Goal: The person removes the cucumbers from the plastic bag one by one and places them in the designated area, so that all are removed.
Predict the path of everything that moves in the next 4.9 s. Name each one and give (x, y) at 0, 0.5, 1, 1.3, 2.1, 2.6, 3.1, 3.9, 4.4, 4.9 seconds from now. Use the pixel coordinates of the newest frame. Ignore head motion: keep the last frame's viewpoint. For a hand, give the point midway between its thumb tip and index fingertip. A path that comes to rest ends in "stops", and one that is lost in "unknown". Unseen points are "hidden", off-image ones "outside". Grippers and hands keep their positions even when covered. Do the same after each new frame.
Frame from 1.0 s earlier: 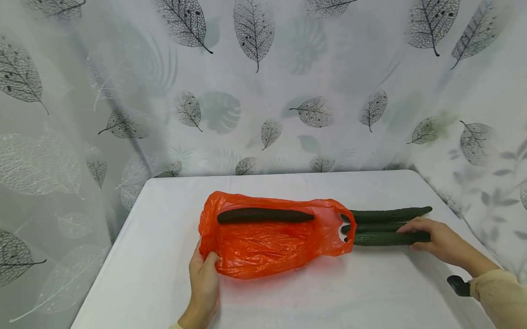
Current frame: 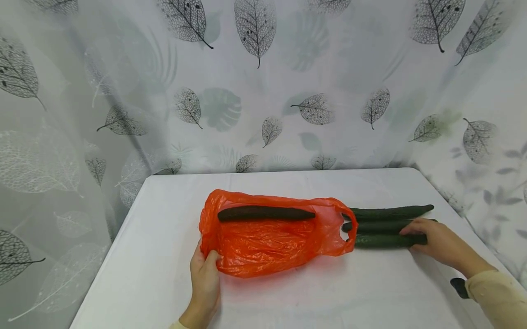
red plastic bag: (272, 239) (272, 239) (272, 238) (272, 238) (266, 239) (256, 247) (255, 245) (254, 243) (254, 247) (257, 250)
slender green cucumber: (397, 240) (388, 252) stops
thick green cucumber: (266, 213) (266, 213) (266, 213) (266, 213) (266, 213) (266, 213) (266, 213) (252, 216) (250, 226) (253, 233)
left hand: (216, 238) (215, 239) (215, 239) (217, 238) (216, 228) (218, 224) unknown
right hand: (408, 243) (396, 233) (380, 226) (364, 213) (283, 213) (257, 220) (262, 222) (265, 224) (265, 230) (266, 232)

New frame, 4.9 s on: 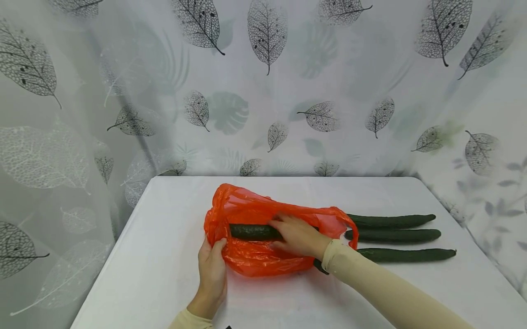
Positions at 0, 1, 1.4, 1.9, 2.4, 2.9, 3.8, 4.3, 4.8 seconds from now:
red plastic bag: (262, 252) (267, 256) (270, 253) (270, 256) (263, 238) stops
thick green cucumber: (268, 233) (274, 240) (276, 236) (275, 238) (286, 201) (323, 171) (376, 156) (383, 207) (407, 254)
left hand: (223, 228) (220, 229) (213, 224) (210, 223) (206, 223) unknown
right hand: (270, 235) (281, 241) (286, 239) (284, 241) (289, 220) (313, 190) (377, 178) (397, 219) (419, 256)

